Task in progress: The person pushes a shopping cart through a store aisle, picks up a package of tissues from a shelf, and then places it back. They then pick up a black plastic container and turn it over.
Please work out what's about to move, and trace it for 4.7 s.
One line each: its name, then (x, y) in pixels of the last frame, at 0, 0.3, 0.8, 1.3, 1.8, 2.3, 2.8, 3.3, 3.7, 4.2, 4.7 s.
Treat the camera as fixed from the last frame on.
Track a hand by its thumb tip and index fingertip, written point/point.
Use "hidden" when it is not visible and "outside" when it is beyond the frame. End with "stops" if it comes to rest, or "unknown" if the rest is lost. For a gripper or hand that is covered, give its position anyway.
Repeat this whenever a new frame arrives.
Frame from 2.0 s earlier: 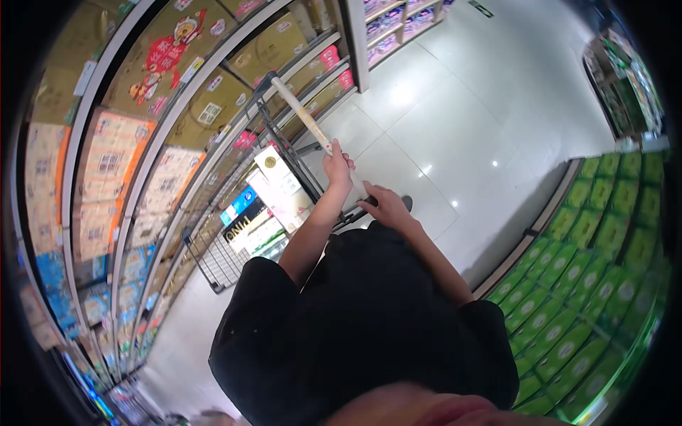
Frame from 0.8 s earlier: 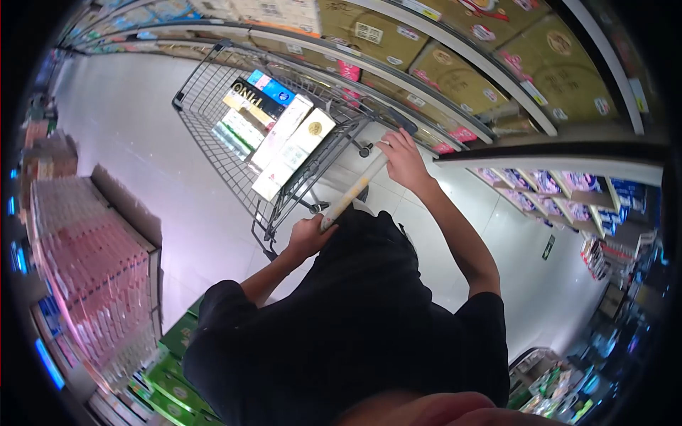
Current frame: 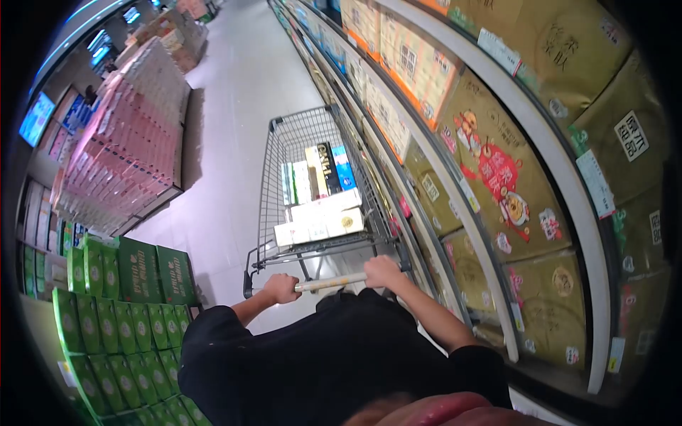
metal shopping cart: (318, 197) (325, 188) (318, 180) (295, 150) (271, 120) (268, 102) (273, 76) (278, 63) (274, 56) (268, 51) (263, 47)
left hand: (299, 294)/(292, 289) (306, 286)/(299, 285) (308, 273)/(300, 273) (289, 233)/(282, 232) (264, 178)/(261, 179) (263, 152)/(260, 153) (265, 118)/(262, 120) (265, 101)/(262, 103) (262, 89)/(259, 91) (259, 78)/(257, 80) (257, 71)/(256, 72)
right hand: (373, 280)/(374, 275) (380, 270)/(381, 265) (382, 252)/(382, 247) (357, 211)/(357, 207) (324, 159)/(326, 156) (319, 131)/(320, 130) (314, 101)/(316, 99) (311, 84)/(312, 83) (305, 75)/(307, 75) (299, 67)/(300, 67) (293, 60)/(295, 60)

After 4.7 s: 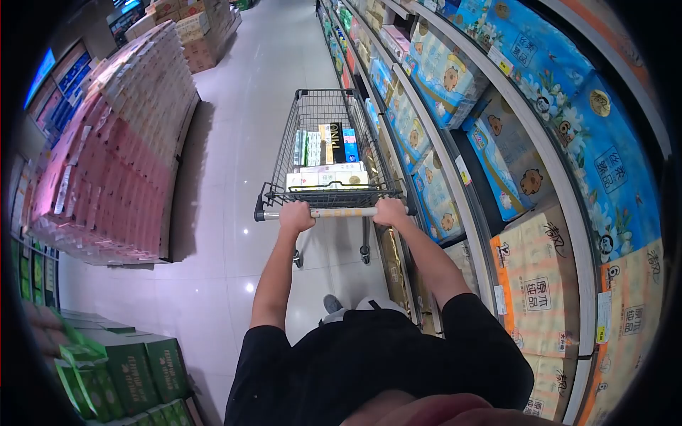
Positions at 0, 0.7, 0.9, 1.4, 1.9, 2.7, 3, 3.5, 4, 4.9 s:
metal shopping cart: (326, 154) (323, 128) (322, 117) (321, 97) (313, 88) (307, 71) (305, 67) (304, 58) (302, 47) (295, 33)
left hand: (307, 218)/(304, 215) (305, 175)/(301, 174) (302, 156)/(299, 155) (299, 126)/(295, 126) (296, 110)/(292, 111) (286, 83)/(285, 83) (284, 78)/(282, 78) (283, 66)/(282, 66) (281, 51)/(279, 52) (279, 35)/(277, 35)
right hand: (379, 217)/(381, 213) (373, 174)/(373, 172) (366, 155)/(367, 154) (357, 125)/(358, 125) (351, 107)/(353, 107) (335, 83)/(336, 84) (330, 77)/(332, 78) (326, 65)/(328, 65) (317, 49)/(319, 50) (310, 33)/(312, 33)

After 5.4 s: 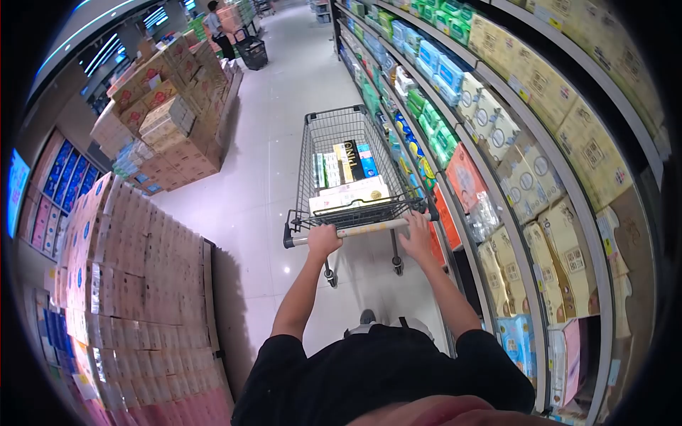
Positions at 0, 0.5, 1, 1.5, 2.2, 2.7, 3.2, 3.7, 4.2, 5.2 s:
metal shopping cart: (346, 173) (343, 155) (347, 142) stops
cream tissue package with blue flowers: (529, 183) (529, 183) (529, 183) (529, 183) (529, 183) (535, 194) (528, 197) (507, 210) (495, 219) (454, 191)
left hand: (336, 237)/(331, 236) (333, 206)/(329, 204) (348, 184)/(334, 184) (435, 115)/(438, 105) (519, 139)/(528, 121) (512, 146)/(524, 127) (503, 153)/(513, 131) (493, 161)/(500, 139) (476, 146)/(483, 130) (433, 131)/(438, 132)
right hand: (404, 235)/(407, 220) (443, 323)/(445, 323) (439, 274)/(437, 276) (427, 261)/(426, 263) (418, 283)/(417, 286) (491, 231)/(494, 228) (526, 205)/(546, 209) (516, 213)/(544, 221) (496, 271)/(515, 261) (492, 184)/(485, 184)

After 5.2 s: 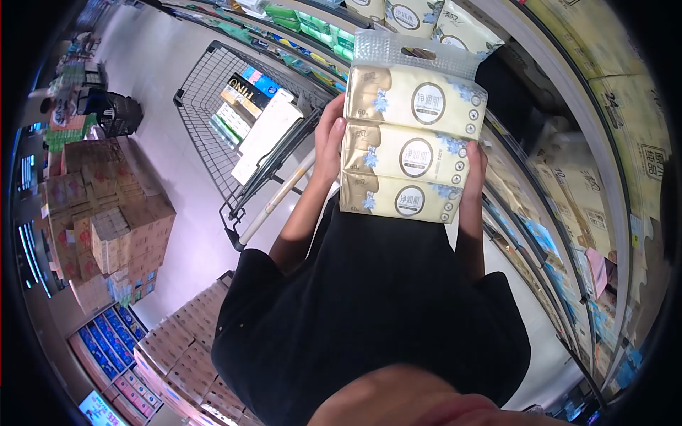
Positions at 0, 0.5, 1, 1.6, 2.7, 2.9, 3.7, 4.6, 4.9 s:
cream tissue package with blue flowers: (411, 136) (407, 136) (405, 136) (400, 131) (352, 113) (388, 111) (496, 160) (524, 104) (520, 101)
left hand: (341, 119)/(347, 97) (338, 120)/(342, 99) (342, 127)/(342, 100) (335, 124)/(332, 102) (268, 145)/(260, 111) (309, 168)/(263, 104) (470, 137)/(487, 82) (461, 72)/(470, 56) (464, 70)/(481, 56)
right hand: (472, 143)/(457, 132) (467, 140)/(453, 129) (464, 138)/(449, 128) (465, 130)/(444, 120) (408, 135)/(402, 85) (431, 169)/(436, 117) (549, 201)/(566, 194) (530, 160)/(547, 156) (531, 158)/(546, 154)

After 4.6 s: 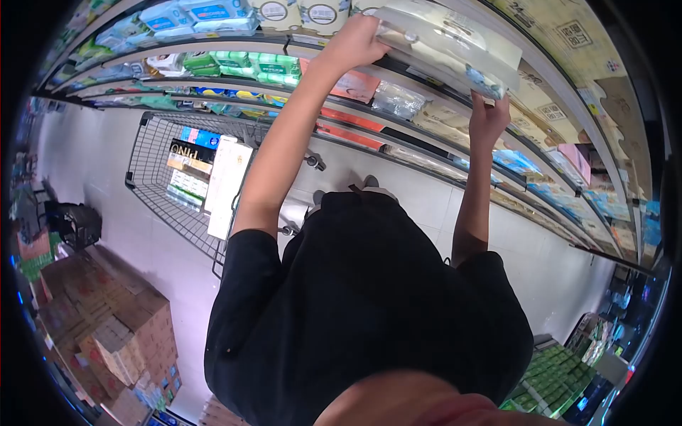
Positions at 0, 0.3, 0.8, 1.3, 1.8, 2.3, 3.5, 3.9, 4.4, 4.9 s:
left hand: (388, 43)/(390, 27) (389, 40)/(399, 23) (389, 40)/(399, 26) (400, 50)/(398, 32) (417, 49)/(406, 31) (426, 26)/(403, 9) (331, 273)/(331, 274) (324, 279)/(324, 280) (314, 282)/(313, 281) (313, 288)/(310, 286)
right hand: (475, 90)/(487, 80) (474, 89)/(485, 80) (472, 85)/(485, 71) (475, 88)/(486, 72) (470, 84)/(481, 73) (483, 71)/(492, 70) (365, 139)/(363, 140) (361, 142)/(359, 144) (366, 144)/(364, 146) (366, 145)/(363, 147)

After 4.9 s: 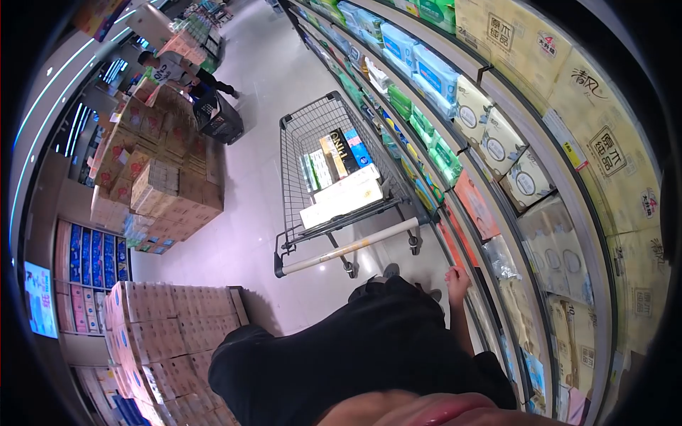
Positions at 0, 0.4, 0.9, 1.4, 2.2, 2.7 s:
black plastic container: hidden hidden (333, 280) (387, 184) (384, 189) (370, 186)
left hand: (321, 316)/(321, 313) (317, 310)/(318, 306) (323, 297)/(326, 280) (362, 207)/(382, 175) (359, 211)/(390, 170) (390, 218)/(377, 162)
right hand: (452, 269)/(449, 269) (453, 270)/(450, 270) (441, 253)/(439, 250) (423, 187)/(418, 161) (420, 178)/(420, 147) (385, 225)/(404, 171)

